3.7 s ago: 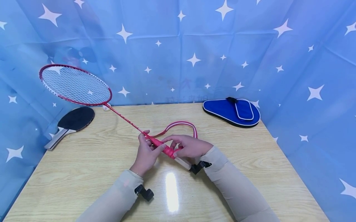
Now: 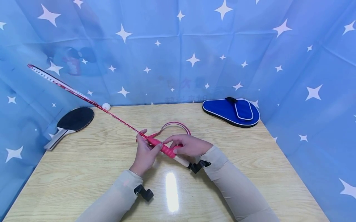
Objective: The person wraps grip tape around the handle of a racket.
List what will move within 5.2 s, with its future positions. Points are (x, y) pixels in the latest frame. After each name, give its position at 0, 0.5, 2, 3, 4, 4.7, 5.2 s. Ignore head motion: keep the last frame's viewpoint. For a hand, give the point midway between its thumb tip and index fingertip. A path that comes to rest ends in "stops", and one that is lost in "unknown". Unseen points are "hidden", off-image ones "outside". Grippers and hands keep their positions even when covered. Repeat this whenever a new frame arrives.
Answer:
pink grip tape: (177, 123) (177, 124) (174, 125) (171, 126) (169, 129) stops

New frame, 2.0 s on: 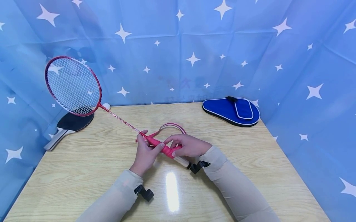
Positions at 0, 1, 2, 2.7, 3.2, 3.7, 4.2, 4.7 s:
pink grip tape: (174, 125) (171, 126) (169, 128) (168, 129) stops

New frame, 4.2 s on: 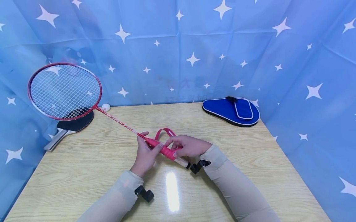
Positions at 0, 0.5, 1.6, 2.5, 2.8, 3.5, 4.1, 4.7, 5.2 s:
pink grip tape: (169, 131) (168, 132) (167, 131) (163, 138) (165, 145) (168, 152) stops

